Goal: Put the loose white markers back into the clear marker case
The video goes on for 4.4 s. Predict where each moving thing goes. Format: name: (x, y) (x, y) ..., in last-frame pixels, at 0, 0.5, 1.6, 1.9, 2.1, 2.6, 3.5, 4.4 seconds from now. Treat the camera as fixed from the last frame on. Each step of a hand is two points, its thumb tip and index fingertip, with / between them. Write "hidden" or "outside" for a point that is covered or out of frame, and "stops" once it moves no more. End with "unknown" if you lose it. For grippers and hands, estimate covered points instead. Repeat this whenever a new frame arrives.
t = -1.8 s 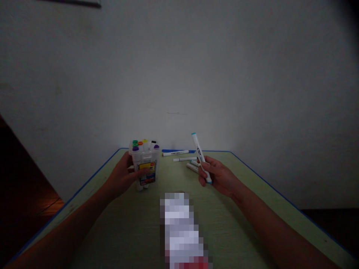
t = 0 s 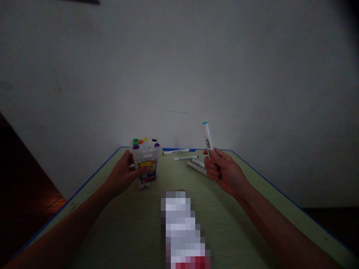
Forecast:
white marker with light blue ends: (210, 146) (212, 146) (213, 147) (215, 148) stops
right hand: (209, 151)/(207, 154) (210, 150)/(207, 152) (210, 152)/(209, 153) (215, 146)/(212, 156) (215, 148)/(213, 157) (218, 146)/(212, 156) stops

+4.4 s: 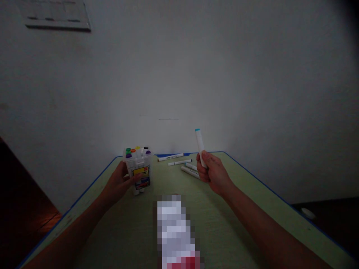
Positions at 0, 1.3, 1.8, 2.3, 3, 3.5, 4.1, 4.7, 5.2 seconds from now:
white marker with light blue ends: (202, 153) (203, 152) (190, 157) (170, 184) (167, 192) (167, 192) (167, 193) (169, 185) (173, 176)
left hand: (142, 173)/(137, 163) (142, 171)/(138, 162) (117, 160)/(125, 165) (166, 172)/(166, 180) (165, 182)/(160, 196) (164, 183)/(158, 197) (165, 183)/(159, 198) (166, 182)/(167, 178) (158, 167)/(160, 155)
right hand: (201, 151)/(199, 160) (201, 151)/(199, 159) (191, 159)/(193, 170) (170, 187)/(176, 193) (165, 198)/(170, 199) (164, 198)/(170, 199) (164, 198)/(169, 200) (168, 191)/(175, 191) (174, 182)/(179, 185)

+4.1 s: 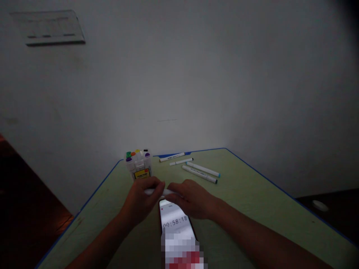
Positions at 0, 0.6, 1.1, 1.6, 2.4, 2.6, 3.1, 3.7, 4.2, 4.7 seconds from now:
white marker with light blue ends: (167, 193) (169, 185) (172, 177) (175, 174) (167, 190) (167, 182) (171, 181) (168, 186) stops
left hand: (164, 184)/(159, 198) (165, 182)/(166, 179) (155, 170)/(157, 157) unknown
right hand: (164, 198)/(171, 200) (168, 191)/(176, 191) (173, 182)/(179, 185) (175, 178)/(182, 183) (166, 195)/(175, 198) (169, 187)/(178, 193) (171, 185)/(181, 191) (169, 192)/(177, 196) stops

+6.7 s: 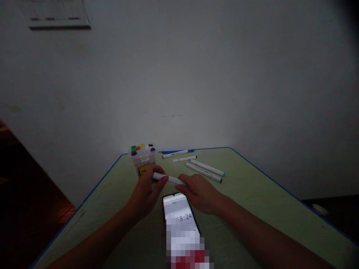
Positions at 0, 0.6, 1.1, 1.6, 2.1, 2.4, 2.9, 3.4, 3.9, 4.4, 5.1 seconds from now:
white marker with light blue ends: (173, 180) (173, 180) (180, 172) (189, 163) (184, 170) (180, 179) (178, 186) (179, 185) (176, 188) stops
left hand: (165, 177)/(162, 178) (166, 178)/(163, 177) (184, 202)/(182, 169) (176, 189)/(178, 170) (167, 181)/(172, 176) (168, 185)/(173, 182) (169, 193)/(174, 193) (170, 191)/(174, 191) (172, 194)/(174, 195) (174, 194)/(172, 197) (176, 195)/(175, 194)
right hand: (175, 186)/(182, 192) (175, 187)/(182, 192) (177, 175)/(176, 183) (178, 175)/(174, 182) (187, 163)/(184, 171) (185, 173)/(187, 178) (180, 189)/(180, 192) (183, 189)/(180, 188) (181, 192)/(179, 191) (178, 192)/(176, 191) (179, 191)/(175, 192)

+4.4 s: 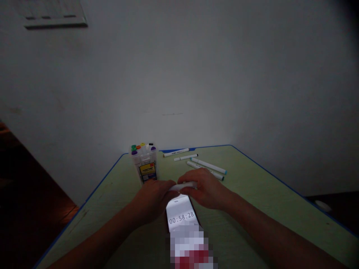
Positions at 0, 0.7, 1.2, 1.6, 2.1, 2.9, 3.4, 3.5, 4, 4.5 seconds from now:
right hand: (179, 190)/(177, 189) (181, 190)/(177, 190) (179, 190)/(175, 191) (181, 191)/(175, 194) (178, 194)/(177, 199) (177, 193)/(177, 199) (178, 194)/(176, 198) (178, 192)/(176, 196) (178, 191)/(172, 189) (177, 193)/(173, 193)

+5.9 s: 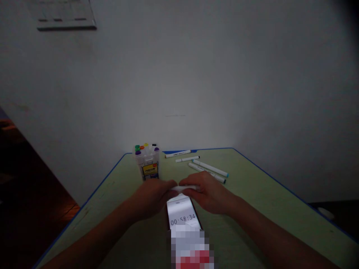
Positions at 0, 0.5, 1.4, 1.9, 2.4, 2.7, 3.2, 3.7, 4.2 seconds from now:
white marker with light blue ends: (179, 188) (179, 188) (179, 188) (179, 189) (180, 189) (180, 189) (178, 185) (183, 169) (176, 175)
left hand: (175, 193)/(174, 194) (175, 193)/(175, 196) (174, 193)/(174, 195) (178, 193)/(174, 196) (175, 194)/(175, 198) (175, 194)/(174, 198) (172, 187)/(175, 189) (174, 180)/(176, 185) (173, 181)/(171, 171)
right hand: (182, 190)/(179, 194) (182, 192)/(178, 195) (183, 190)/(180, 193) (182, 193)/(179, 194) (184, 192)/(188, 197) (184, 192)/(188, 198) (187, 189)/(184, 190) (183, 175)/(184, 174) (180, 180)/(183, 186)

